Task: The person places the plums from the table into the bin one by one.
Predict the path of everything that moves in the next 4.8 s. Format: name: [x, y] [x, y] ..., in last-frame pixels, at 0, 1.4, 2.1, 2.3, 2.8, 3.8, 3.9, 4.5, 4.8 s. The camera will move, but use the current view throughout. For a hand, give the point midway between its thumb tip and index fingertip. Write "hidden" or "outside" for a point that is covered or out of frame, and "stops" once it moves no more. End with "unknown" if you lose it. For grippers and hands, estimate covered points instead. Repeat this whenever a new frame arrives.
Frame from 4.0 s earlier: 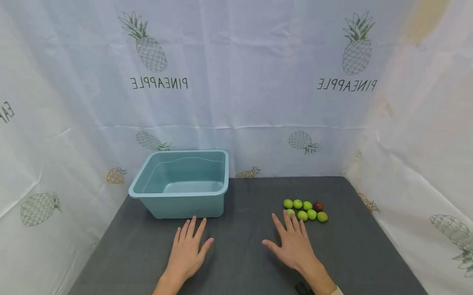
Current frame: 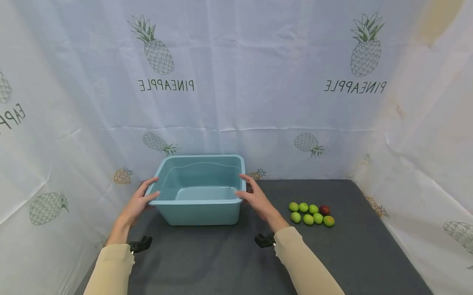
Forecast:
light blue plastic bin: [197, 190] [216, 198] [221, 201] [223, 202] [227, 205] [236, 209] [237, 209] [241, 213] [241, 214]
left hand: [155, 186] [169, 193] [174, 197] [175, 198] [180, 201] [188, 206] [189, 207] stops
right hand: [238, 184] [258, 194] [265, 198] [267, 199] [273, 202] [285, 206] [285, 205] [290, 205] [291, 207]

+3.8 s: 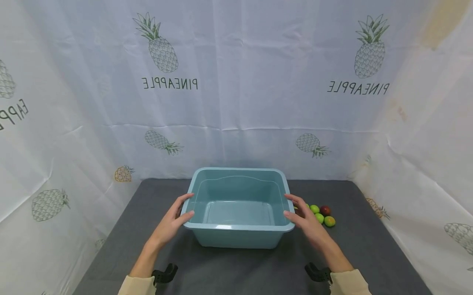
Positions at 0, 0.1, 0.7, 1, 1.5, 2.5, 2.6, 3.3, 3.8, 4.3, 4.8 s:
right hand: [287, 206] [287, 205] [292, 204] [293, 206] [293, 208] [290, 206] [289, 205] [295, 207] [312, 203] [325, 207] [332, 213]

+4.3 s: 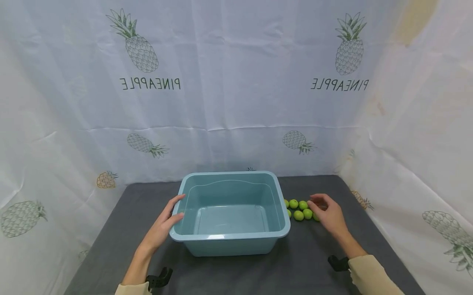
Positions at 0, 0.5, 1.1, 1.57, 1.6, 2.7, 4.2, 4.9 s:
yellow-green plum: [317, 216] [317, 216] [318, 215] [319, 215] [319, 215] [316, 213] [299, 200] [291, 193]
right hand: [312, 202] [319, 208] [319, 216] [320, 217] [320, 217] [316, 212] [300, 201] [292, 194]

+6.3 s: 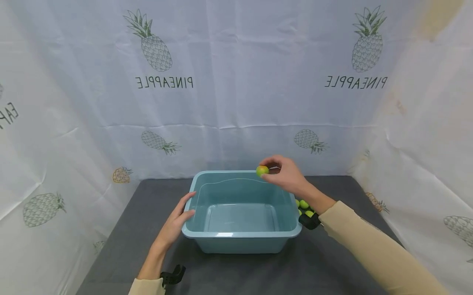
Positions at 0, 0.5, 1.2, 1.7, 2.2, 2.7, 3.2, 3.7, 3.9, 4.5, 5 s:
yellow-green plum: [262, 171] [240, 170] [223, 179] [223, 184] [221, 190] [215, 220] [215, 220] [215, 220] hidden hidden hidden
right hand: [261, 172] [243, 173] [226, 181] [222, 188] [220, 194] [221, 189] [227, 180] [246, 178] [254, 177] [278, 182] [295, 186]

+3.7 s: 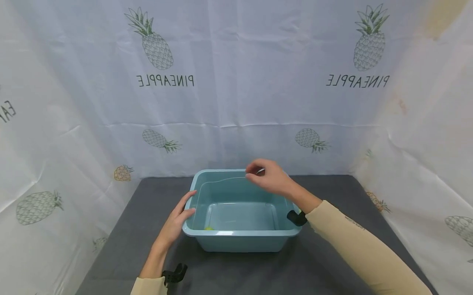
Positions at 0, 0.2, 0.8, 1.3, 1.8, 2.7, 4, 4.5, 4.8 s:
dark red plum: [325, 206] [325, 206] [325, 206] [325, 206] [325, 206] [325, 206] [325, 203] [324, 196] [323, 193]
right hand: [246, 176] [255, 176] [278, 181] [295, 185] [313, 186] [327, 196] [328, 202] [327, 195] [326, 191]

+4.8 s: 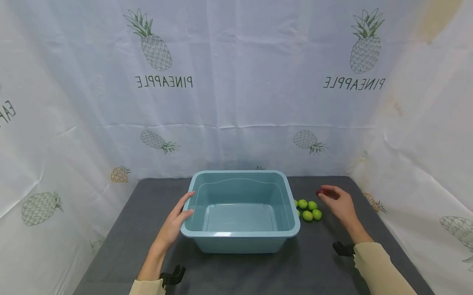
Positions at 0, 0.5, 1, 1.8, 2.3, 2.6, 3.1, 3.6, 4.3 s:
dark red plum: [320, 193] [314, 191] [304, 189] [285, 184] [270, 183] [263, 181] [259, 181] [249, 178] [234, 175]
right hand: [323, 192] [316, 189] [306, 188] [288, 186] [271, 184] [264, 182] [259, 182] [247, 178] [232, 177]

